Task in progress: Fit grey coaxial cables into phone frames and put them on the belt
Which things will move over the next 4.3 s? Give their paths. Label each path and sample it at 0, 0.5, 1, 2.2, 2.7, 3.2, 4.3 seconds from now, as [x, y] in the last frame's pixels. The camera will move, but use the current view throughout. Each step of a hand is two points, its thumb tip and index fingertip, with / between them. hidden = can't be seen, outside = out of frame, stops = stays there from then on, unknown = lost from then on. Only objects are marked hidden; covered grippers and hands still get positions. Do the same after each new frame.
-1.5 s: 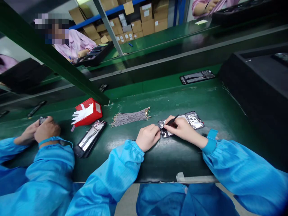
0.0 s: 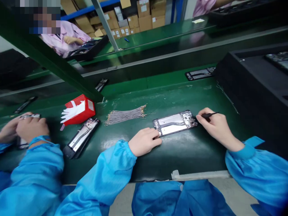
black tweezers: [209, 115] [196, 130] [200, 126] [197, 131] [179, 123] [180, 123] [176, 123]
black phone frame: [175, 124] [161, 130] [163, 129] [162, 129] [161, 131] stops
left hand: [192, 139]/[191, 141] [209, 142]/[209, 143] [205, 140]/[203, 143] [204, 140]/[203, 142] [202, 136]/[206, 133] [203, 142]/[211, 141] [197, 141]/[205, 139]
right hand: [232, 115]/[233, 117] [220, 133]/[216, 132] [222, 132]/[220, 132] [222, 137]/[219, 138] [212, 133]/[205, 127] [213, 133]/[206, 127] [211, 134]/[204, 126]

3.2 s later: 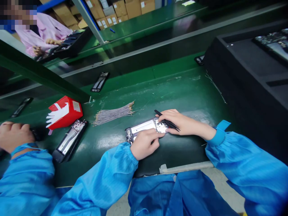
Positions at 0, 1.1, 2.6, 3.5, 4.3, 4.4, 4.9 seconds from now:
black tweezers: [167, 121] [164, 121] [160, 123] [159, 122] [158, 124] [159, 124] [157, 127]
black phone frame: [148, 130] [143, 132] [140, 135] [138, 137] [137, 138] [138, 138] [136, 140]
left hand: [191, 138]/[200, 136] [185, 138]/[194, 135] [184, 139]/[194, 137] [183, 139]/[192, 139] [182, 137]/[188, 136] [183, 136]/[188, 136] [182, 134]/[185, 135]
right hand: [201, 128]/[193, 122] [200, 129]/[192, 121] [197, 131]/[189, 122] [194, 132]/[189, 122] stops

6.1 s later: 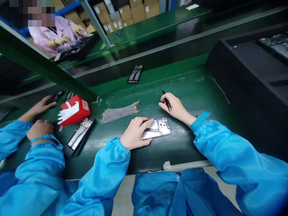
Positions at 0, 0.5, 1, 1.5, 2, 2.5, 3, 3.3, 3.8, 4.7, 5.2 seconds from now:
black tweezers: [167, 101] [165, 91] [162, 90] [152, 106] [153, 118] [164, 117] [169, 120] stops
black phone frame: [153, 128] [142, 61] [191, 61] stops
black phone frame: [135, 74] [135, 74] [132, 58] [160, 100] [161, 112] [170, 118] [172, 118] stops
left hand: [184, 139]/[187, 119] [191, 72]/[185, 78] [178, 78]/[170, 77] [180, 113]/[177, 103] [181, 111]/[182, 111] [184, 123]/[184, 124] [185, 125]/[184, 127] stops
right hand: [194, 103]/[196, 101] [201, 95]/[203, 92] [197, 98]/[198, 95] [187, 115]/[187, 108] [190, 134]/[190, 119] [195, 116]/[191, 114] [193, 121]/[192, 119] [193, 122]/[191, 121] [191, 121]/[190, 121] stops

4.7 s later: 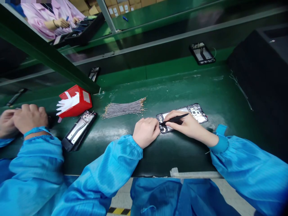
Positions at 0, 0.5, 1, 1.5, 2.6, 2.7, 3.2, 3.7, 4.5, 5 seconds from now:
black tweezers: [176, 119] [175, 118] [175, 119] [175, 122] [203, 124] [202, 127] [200, 125] [199, 125] [195, 134] [176, 120]
black phone frame: [182, 119] [182, 118] [182, 118] [182, 118] [158, 123] [159, 122] [160, 120] [160, 120] [159, 120] [157, 124]
grey coaxial cable: hidden hidden hidden hidden [168, 140] [169, 139] [171, 130] [171, 131] [170, 131] hidden
left hand: [191, 125]/[190, 127] [191, 125]/[190, 128] [191, 125]/[190, 128] [192, 125]/[190, 128] [199, 137]/[196, 138] [200, 137]/[198, 138] [204, 132]/[201, 134] [203, 132]/[200, 134] [203, 132]/[201, 133] [201, 130]/[204, 129]
right hand: [201, 123]/[199, 122] [201, 121]/[199, 120] [201, 122]/[199, 121] [201, 125]/[200, 124] [230, 128]/[228, 126] [228, 130]/[226, 128] [226, 130]/[224, 128] [225, 131]/[223, 129] [225, 137]/[222, 138] [213, 131]/[208, 122]

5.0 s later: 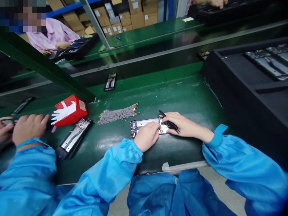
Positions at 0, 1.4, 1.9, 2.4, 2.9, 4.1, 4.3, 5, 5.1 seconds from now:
black tweezers: [169, 122] [170, 120] [172, 120] [170, 120] [170, 120] [166, 124] [165, 124] [162, 122] [169, 112]
black phone frame: [151, 127] [157, 125] [156, 126] [155, 126] [155, 127] [153, 129] [153, 130] [152, 129] [154, 128]
left hand: [191, 130]/[194, 129] [190, 135]/[198, 133] [189, 134]/[197, 134] [188, 134]/[196, 134] [189, 134]/[196, 134] [188, 131]/[192, 133] [188, 132]/[191, 132] [190, 136]/[193, 129] [192, 137]/[193, 120]
right hand: [202, 129]/[196, 122] [204, 128]/[196, 122] [202, 128]/[196, 121] [202, 129]/[195, 121] [201, 129]/[195, 121] [195, 130]/[193, 123] [196, 131]/[192, 123] [195, 129]/[191, 121] [198, 120]/[197, 113]

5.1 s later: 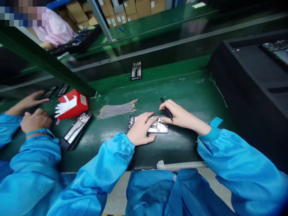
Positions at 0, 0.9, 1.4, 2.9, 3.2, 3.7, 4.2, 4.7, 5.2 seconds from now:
black tweezers: [167, 109] [174, 96] [178, 88] [162, 130] [163, 124] [168, 122] [170, 124] [171, 123] [169, 129]
black phone frame: [148, 125] outside [167, 70] stops
black phone frame: [136, 71] [136, 71] [144, 52] [173, 128] [174, 127] [178, 126] stops
left hand: [189, 135]/[192, 118] [206, 53]/[200, 50] [183, 68]/[176, 67] [168, 118]/[168, 119] [185, 124]/[185, 125] [183, 123]/[181, 126] stops
right hand: [196, 118]/[195, 111] [194, 116]/[194, 106] [204, 109]/[205, 103] [189, 128]/[185, 116] [188, 116]/[185, 115] [189, 120]/[189, 117] [188, 120]/[189, 121] [188, 120]/[188, 120] [188, 124]/[187, 125]

